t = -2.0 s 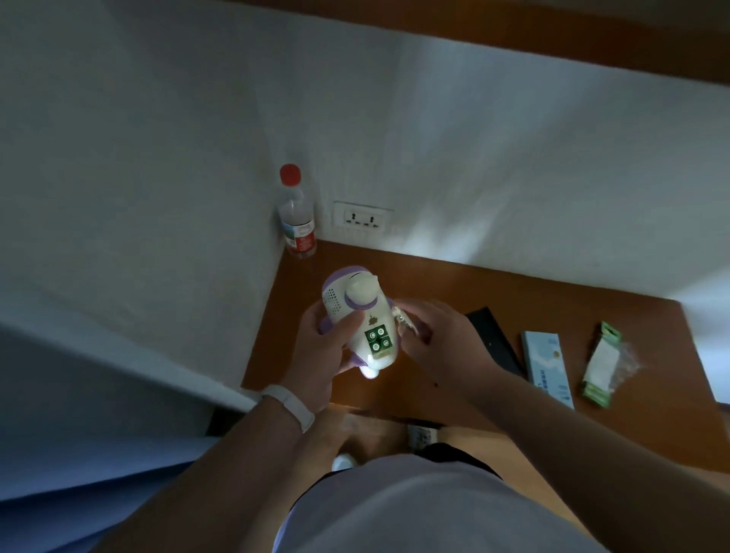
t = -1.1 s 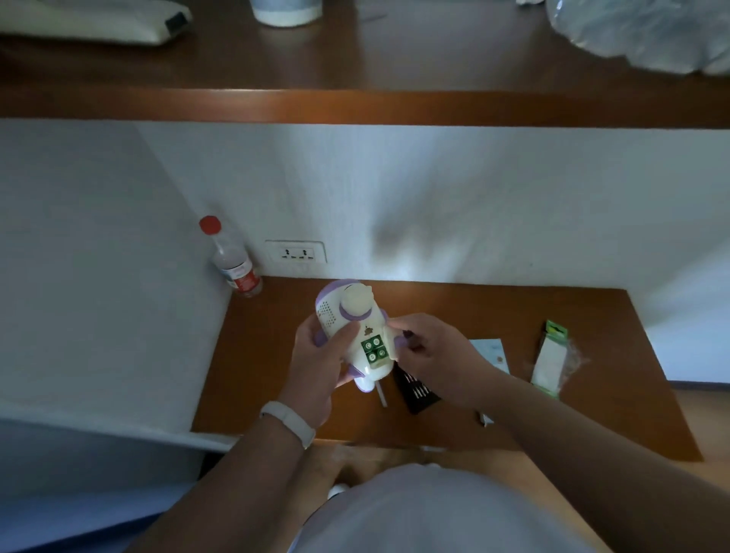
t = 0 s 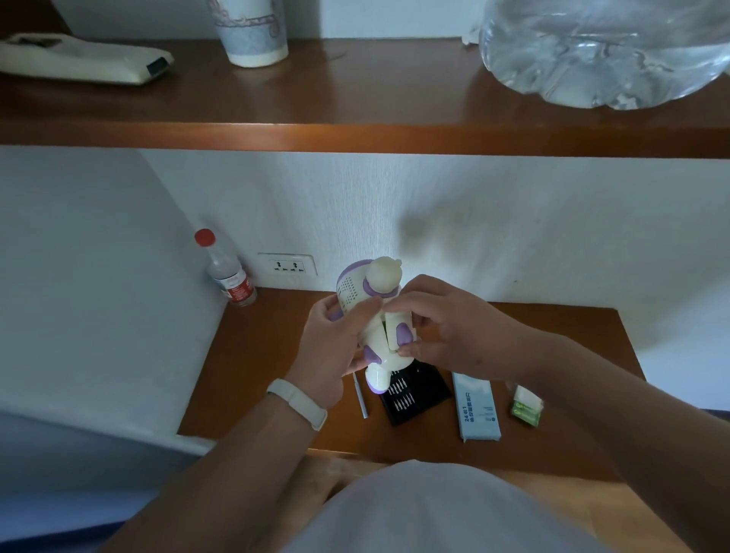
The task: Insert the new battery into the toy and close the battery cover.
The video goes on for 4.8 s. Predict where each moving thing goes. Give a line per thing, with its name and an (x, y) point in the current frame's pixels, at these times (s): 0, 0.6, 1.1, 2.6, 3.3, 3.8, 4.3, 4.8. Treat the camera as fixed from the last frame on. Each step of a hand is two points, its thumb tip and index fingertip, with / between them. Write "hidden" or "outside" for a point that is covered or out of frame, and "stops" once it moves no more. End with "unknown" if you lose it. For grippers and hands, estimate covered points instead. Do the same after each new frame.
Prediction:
white and purple toy airplane: (372, 312) (369, 295) (377, 282) (397, 247) (374, 262) (375, 267) (351, 291) (301, 345)
white battery cover with purple fin: (399, 332) (393, 320) (398, 306) (425, 295) (401, 303) (400, 305) (369, 322) (315, 372)
left hand: (377, 297)/(351, 291) (369, 285)/(343, 276) (376, 275)/(356, 268) (410, 278)/(375, 227) (390, 282)/(353, 238) (392, 284)/(358, 245) (362, 303)/(345, 275) (308, 359)/(298, 334)
right hand: (398, 343)/(378, 309) (394, 334)/(376, 293) (405, 319)/(393, 283) (427, 264)/(417, 221) (400, 277)/(393, 239) (400, 279)/(396, 248) (366, 300)/(369, 273) (311, 352)/(312, 331)

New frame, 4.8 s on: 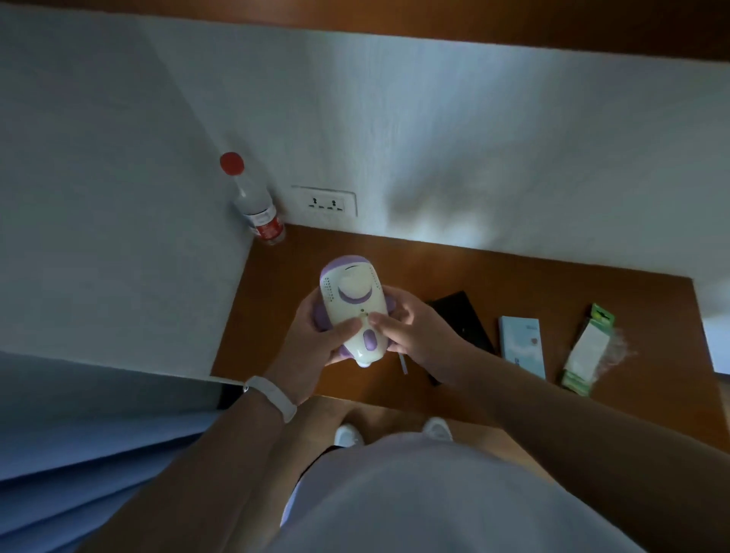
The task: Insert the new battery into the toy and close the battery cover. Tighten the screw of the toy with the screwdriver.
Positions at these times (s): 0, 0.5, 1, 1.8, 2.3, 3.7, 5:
white and purple toy airplane: (356, 307) (333, 308) (332, 309) (329, 311) (339, 308) (330, 309) (330, 309)
white battery cover with purple fin: (370, 337) (344, 337) (341, 336) (334, 338) (348, 336) (337, 336) (337, 336)
silver screwdriver: (403, 363) (391, 339) (393, 341) (396, 347) (408, 343) (542, 360) (623, 391)
small screwdriver bit: hidden hidden (390, 325) (388, 327) (398, 322) (523, 337) (608, 367)
left hand: (362, 322)/(343, 287) (338, 327)/(327, 290) (334, 327)/(326, 296) (330, 327)/(306, 308) (353, 323)/(315, 295) (441, 370)/(440, 365) (459, 323)/(451, 331)
right hand: (365, 315)/(365, 289) (398, 344)/(401, 340) (397, 352)/(404, 358) (395, 368)/(400, 370) (410, 366)/(416, 373) (540, 382)/(543, 387) (615, 413)/(624, 423)

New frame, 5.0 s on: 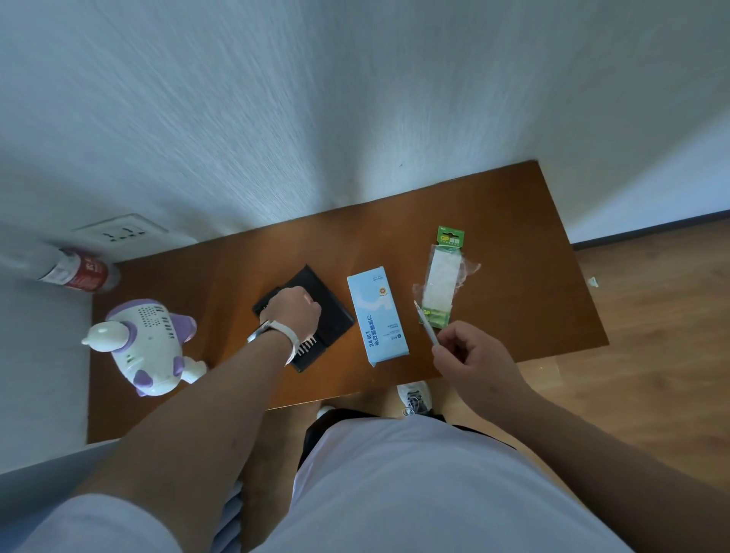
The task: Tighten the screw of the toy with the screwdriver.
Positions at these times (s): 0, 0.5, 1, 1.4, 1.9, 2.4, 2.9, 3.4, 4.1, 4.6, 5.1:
white and purple toy airplane: (148, 347) (148, 347) (148, 347) (148, 347) (148, 347) (148, 347) (148, 347) (151, 348) (160, 345) outside outside
white battery cover with purple fin: (144, 376) (144, 376) (144, 376) (144, 376) (144, 376) (144, 376) (144, 376) (179, 364) (194, 362) (41, 384) outside
silver screwdriver: (428, 326) (382, 314) (253, 322) (194, 345) (163, 360) (143, 373) (109, 368) (97, 343) (111, 343) outside outside
tiny screw: hidden hidden (229, 293) (162, 319) (124, 340) (126, 344) (85, 337) (78, 318) (85, 309) outside outside
small screwdriver bit: (416, 304) (369, 292) (231, 299) (170, 323) (139, 340) (122, 353) (83, 345) (77, 324) (88, 313) outside outside
left hand: (308, 301)/(307, 311) (310, 278)/(321, 284) (217, 293)/(234, 296) (150, 322)/(163, 322) (120, 336)/(118, 344) (111, 343)/(117, 346) (84, 370)/(86, 366) (132, 363)/(135, 350) (150, 364)/(159, 338) outside/(12, 331) outside
right hand: (433, 348)/(437, 359) (383, 335)/(388, 347) (267, 347)/(269, 357) (211, 367)/(215, 383) (185, 381)/(183, 398) (157, 391)/(160, 407) (127, 390)/(125, 404) (124, 362)/(99, 373) (123, 354)/(110, 360) outside outside

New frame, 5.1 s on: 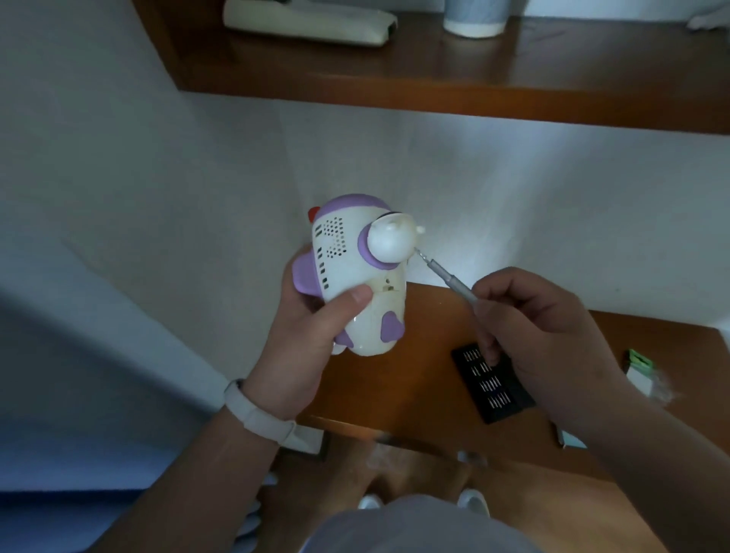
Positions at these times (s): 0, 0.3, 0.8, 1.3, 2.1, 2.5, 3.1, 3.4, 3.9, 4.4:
white and purple toy airplane: (358, 273) (350, 274) (359, 296) (363, 309) (392, 291) (399, 272) (396, 273) (385, 279) (360, 288) (345, 316)
white battery cover with purple fin: (390, 323) (386, 335) (404, 368) (407, 382) (433, 360) (440, 337) (438, 338) (429, 347) (404, 354) (383, 379)
silver screwdriver: (453, 283) (468, 316) (505, 350) (500, 358) (517, 324) (515, 302) (516, 298) (507, 301) (478, 309) (452, 326)
tiny screw: (416, 250) (408, 298) (422, 332) (417, 341) (446, 316) hidden hidden hidden hidden hidden
small screwdriver bit: (423, 255) (418, 301) (433, 334) (427, 342) (455, 317) (456, 295) (457, 294) (445, 300) (418, 308) (397, 334)
left hand: (367, 290)/(341, 246) (357, 293)/(327, 240) (380, 332)/(319, 247) (386, 344)/(324, 252) (430, 316)/(359, 234) (428, 305)/(368, 216) (425, 302)/(368, 222) (411, 307)/(353, 230) (393, 314)/(329, 237) (365, 347)/(318, 265)
right hand: (481, 302)/(469, 318) (503, 335)/(482, 330) (520, 363)/(498, 360) (501, 369)/(500, 372) (518, 338)/(508, 329) (525, 309)/(502, 300) (522, 309)/(508, 301) (505, 313)/(499, 299) (479, 314)/(479, 313) (446, 336)/(448, 322)

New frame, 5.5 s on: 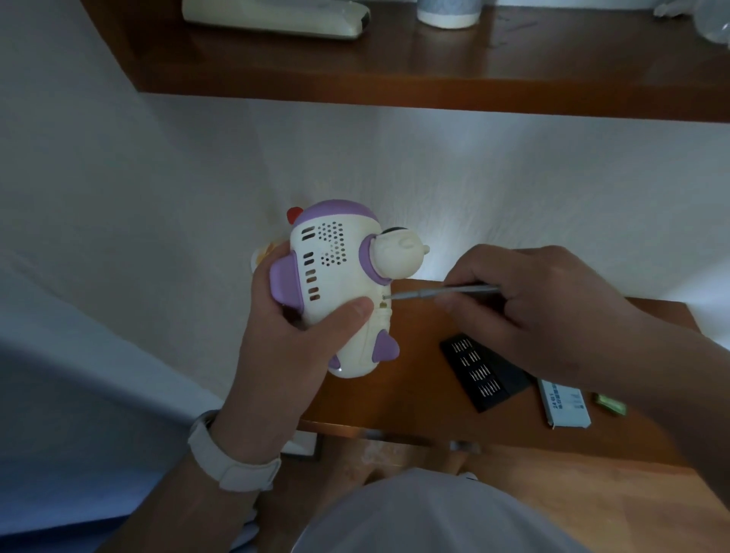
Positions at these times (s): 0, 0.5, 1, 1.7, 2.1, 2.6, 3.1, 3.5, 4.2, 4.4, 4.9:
white and purple toy airplane: (340, 286) (345, 286) (343, 304) (331, 302) (337, 296) (351, 293) (356, 298) (358, 307) (370, 311) (372, 311) (379, 310)
white battery cover with purple fin: (384, 342) (390, 343) (387, 361) (375, 358) (381, 353) (392, 350) (399, 354) (401, 363) (409, 361) (410, 357) (402, 338)
silver screwdriver: (445, 292) (454, 290) (450, 309) (436, 310) (443, 304) (456, 301) (463, 305) (464, 316) (466, 316) (461, 312) (448, 315)
small screwdriver bit: (391, 298) (398, 297) (398, 316) (382, 316) (389, 310) (403, 306) (411, 311) (412, 320) (420, 321) (418, 317) (430, 296)
left hand: (363, 308)/(308, 244) (376, 307)/(315, 243) (388, 314)/(310, 254) (357, 321)/(298, 258) (363, 314)/(305, 254) (379, 313)/(316, 251) (385, 314)/(324, 256) (399, 314)/(323, 265) (404, 322)/(337, 271) (402, 314)/(343, 274) (384, 310)/(365, 290)
right hand: (445, 296)/(443, 297) (455, 296)/(450, 290) (456, 320)/(447, 306) (440, 318)/(433, 307) (448, 316)/(436, 302) (456, 303)/(448, 306) (464, 310)/(463, 311) (470, 324)/(459, 315) (470, 320)/(461, 314) (464, 313)/(460, 315) (454, 330)/(459, 353)

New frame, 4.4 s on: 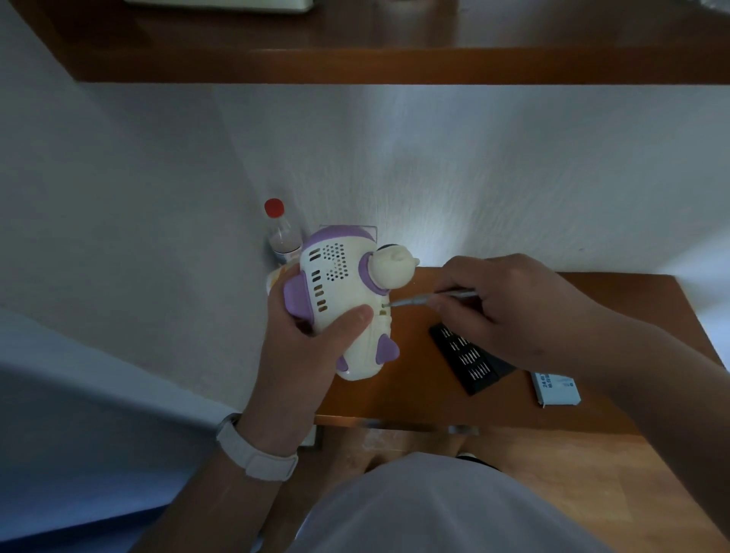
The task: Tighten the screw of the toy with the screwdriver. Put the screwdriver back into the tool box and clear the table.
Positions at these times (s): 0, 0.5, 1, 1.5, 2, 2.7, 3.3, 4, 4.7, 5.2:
white and purple toy airplane: (344, 301) (357, 299) (378, 321) (384, 333) (380, 332) stops
white battery cover with purple fin: (386, 345) (382, 326) (392, 346) (392, 361) (384, 359) (380, 354) stops
silver screwdriver: (433, 298) (426, 301) (424, 307) (416, 322) (413, 322) (408, 321) (440, 322) (541, 328) (530, 360) (476, 376)
small screwdriver bit: (390, 304) (408, 283) (421, 287) (412, 306) (409, 307) (402, 305) (435, 306) (542, 290) (524, 327) (497, 351)
left hand: (374, 303)/(316, 265) (361, 299)/(345, 280) (381, 327)/(369, 314) (382, 340)/(374, 332) (371, 340)/(367, 329) (368, 335)/(364, 321) (444, 331)/(453, 335) (539, 314)/(558, 308) (527, 359)/(536, 354) (473, 364)/(474, 365)
right hand: (435, 299)/(434, 301) (432, 315)/(440, 339) (423, 315)/(416, 335) (417, 331)/(414, 350) (415, 334)/(412, 353) (411, 336)/(405, 361) (445, 341)/(439, 366) (543, 296)/(539, 302) (523, 331)/(527, 338) (496, 343)/(495, 345)

